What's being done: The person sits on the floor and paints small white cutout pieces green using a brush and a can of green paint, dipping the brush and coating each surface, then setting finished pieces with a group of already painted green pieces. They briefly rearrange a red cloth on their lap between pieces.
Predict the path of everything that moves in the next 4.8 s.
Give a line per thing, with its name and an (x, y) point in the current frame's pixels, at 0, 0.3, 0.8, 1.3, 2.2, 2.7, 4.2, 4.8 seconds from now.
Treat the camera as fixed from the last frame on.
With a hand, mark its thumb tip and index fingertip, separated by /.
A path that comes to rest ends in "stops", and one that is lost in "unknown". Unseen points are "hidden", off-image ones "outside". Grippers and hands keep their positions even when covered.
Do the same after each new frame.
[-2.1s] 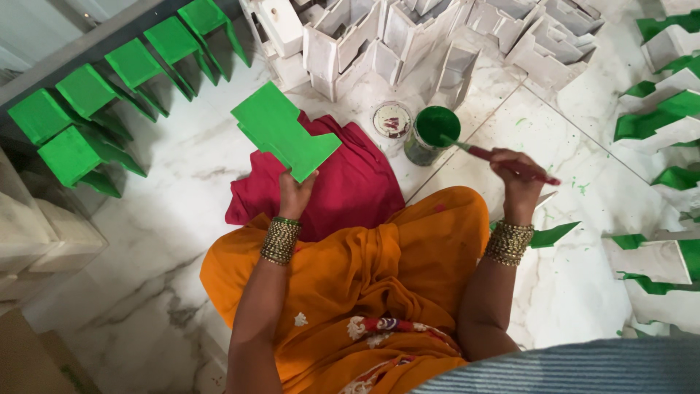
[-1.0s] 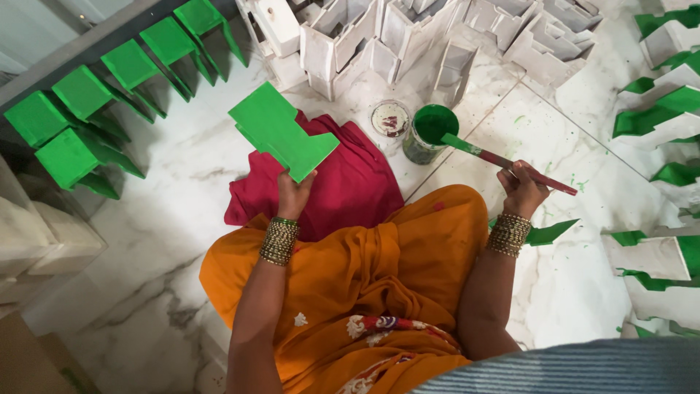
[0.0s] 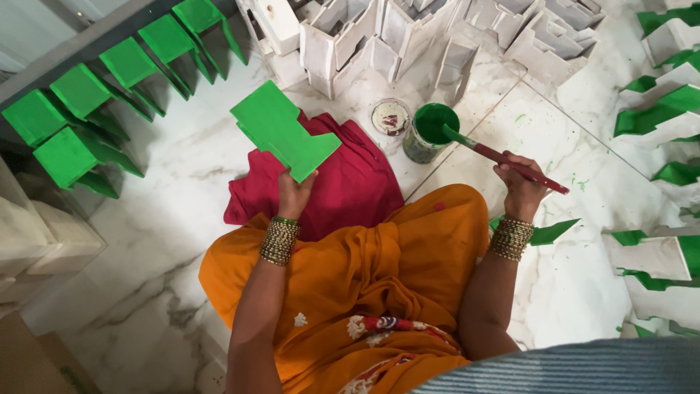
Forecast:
red-handled paintbrush: (505, 160) (508, 163) (510, 159) (506, 163) (509, 163) (491, 166) (503, 163) (504, 157)
right hand: (505, 167)/(512, 158) (506, 169)/(513, 160) (517, 158)/(521, 155) (520, 160)/(517, 160) (504, 164)/(513, 160) (489, 176)/(486, 168) (508, 162)/(511, 158) (508, 157)/(507, 149)

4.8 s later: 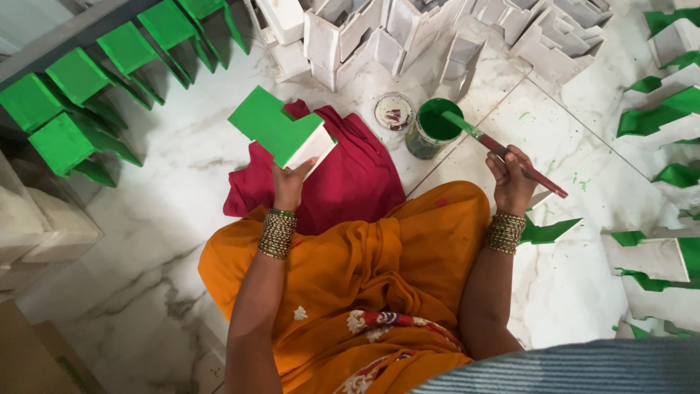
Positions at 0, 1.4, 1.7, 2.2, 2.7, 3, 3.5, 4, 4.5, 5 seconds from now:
green and white cutout stand: (283, 131) (289, 140) (285, 148) (282, 152) (281, 163) (282, 166) (284, 165) (291, 139) (326, 142) (329, 150)
left hand: (313, 160)/(308, 149) (250, 146)/(274, 116) (233, 162)/(268, 114) (228, 170)/(260, 128) (212, 192)/(242, 141) (216, 197)/(251, 148) (216, 192)/(249, 150) (335, 167)/(331, 157) (343, 175)/(343, 166) (343, 182)/(343, 173)
right hand: (508, 153)/(508, 146) (496, 151)/(500, 144) (495, 148)/(498, 145) (493, 151)/(493, 143) (491, 158)/(494, 149) (494, 155)/(496, 147) (498, 155)/(501, 147) (498, 153)/(500, 145) (502, 152)/(504, 144) (500, 158)/(503, 149)

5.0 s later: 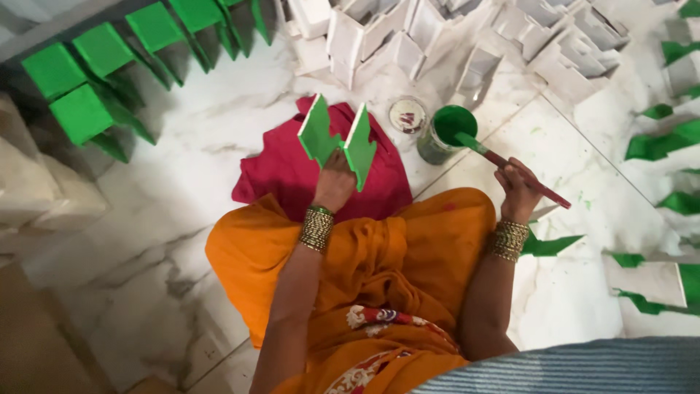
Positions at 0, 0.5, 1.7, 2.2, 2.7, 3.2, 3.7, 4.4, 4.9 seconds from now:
green and white cutout stand: (339, 142) (346, 142) (360, 148) stops
red-handled paintbrush: (512, 170) (515, 155) (490, 170) (497, 171) (494, 158) (501, 156) (494, 152) (488, 147) (494, 145)
left hand: (351, 176)/(351, 167) (354, 174)/(354, 163) (357, 171)/(366, 145) stops
right hand: (509, 165)/(513, 157) (525, 161)/(522, 149) (492, 170)/(491, 158) (497, 172)/(496, 157) (494, 157)/(493, 144) (498, 157)/(499, 143) (496, 154)/(495, 140) (487, 145)/(488, 132) (493, 143)/(494, 132)

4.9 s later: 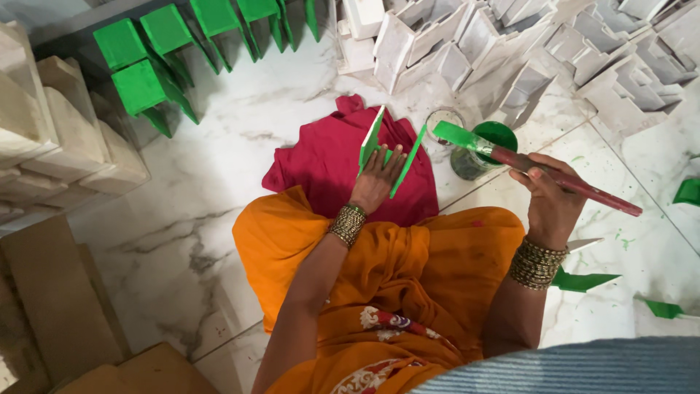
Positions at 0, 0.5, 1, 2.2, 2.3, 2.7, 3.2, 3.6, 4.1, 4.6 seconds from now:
green and white cutout stand: (390, 153) (387, 151) (385, 150) (349, 139) stops
red-handled paintbrush: (535, 170) (519, 176) (514, 175) (457, 173) (448, 174) (436, 172) (441, 175) (434, 184) (439, 187) (437, 190)
left hand: (389, 176)/(403, 152) (389, 176)/(402, 152) (388, 176)/(397, 155) (304, 133)/(330, 113) (303, 135)/(329, 113) (302, 134)/(332, 112) (301, 133)/(331, 111) stops
right hand: (534, 168)/(536, 157) (522, 177)/(523, 163) (516, 176)/(518, 163) (471, 182)/(474, 167) (457, 185)/(462, 168) (445, 186)/(453, 170) (450, 189)/(457, 171) (441, 199)/(449, 182) (444, 202)/(452, 186) (441, 207)/(449, 189)

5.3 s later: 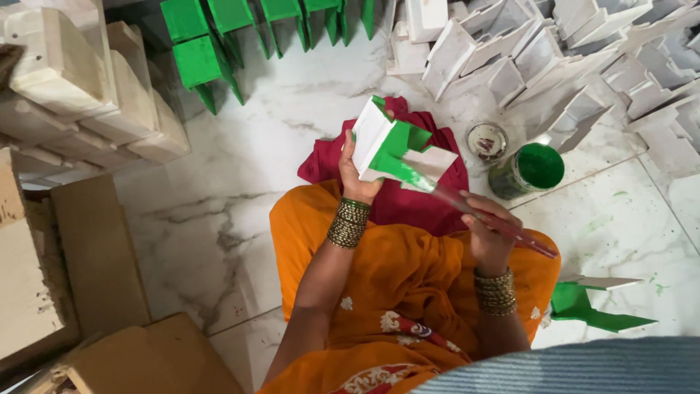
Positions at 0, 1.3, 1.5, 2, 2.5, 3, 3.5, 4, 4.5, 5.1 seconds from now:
green and white cutout stand: (397, 146) (382, 139) (384, 138) (385, 138) (383, 139) (384, 137) (384, 138) (387, 139) stops
red-handled paintbrush: (463, 207) (450, 196) (450, 193) (456, 193) (458, 196) (470, 196) (492, 193) (509, 202) (504, 192) (506, 190)
left hand: (346, 130)/(378, 116) (331, 137)/(356, 120) (333, 136)/(358, 121) (335, 135)/(359, 120) (335, 135)/(357, 121) (333, 134)/(358, 119) (332, 133)/(358, 117) (334, 132)/(362, 113) stops
right hand: (465, 218)/(473, 202) (457, 200)/(464, 193) (456, 197)/(463, 189) (459, 197)/(468, 188) (460, 198)/(469, 189) (469, 198)/(479, 190) (488, 193)/(499, 185) (500, 196)/(511, 194) (500, 188)/(509, 184) (505, 187)/(513, 183)

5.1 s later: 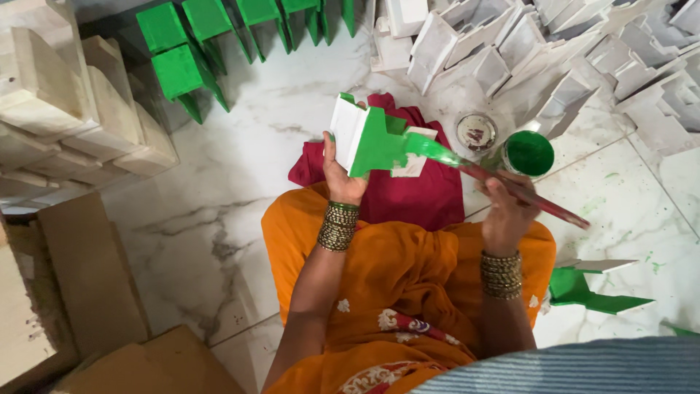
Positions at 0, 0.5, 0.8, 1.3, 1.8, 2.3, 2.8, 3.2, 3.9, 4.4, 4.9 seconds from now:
red-handled paintbrush: (497, 182) (497, 179) (531, 187) (490, 180) (510, 187) (535, 187) (480, 185) (516, 188) (505, 202) (481, 204) (469, 209)
left hand: (324, 133)/(352, 113) (322, 133)/(351, 112) (325, 134)/(355, 112) (324, 133)/(354, 113) (324, 134)/(355, 113) (320, 133)/(350, 113) (321, 136)/(351, 116) (317, 135)/(346, 115) (316, 135)/(344, 115) (313, 137)/(338, 117) (313, 137)/(338, 120)
right hand: (494, 179)/(502, 174) (491, 176)/(502, 171) (527, 197)/(545, 191) (497, 192)/(505, 189) (507, 199)/(523, 197) (526, 195)/(541, 191) (492, 189)/(495, 180) (517, 187)/(526, 186) (500, 196)/(512, 195) (475, 202)/(488, 201) (469, 211)/(479, 207)

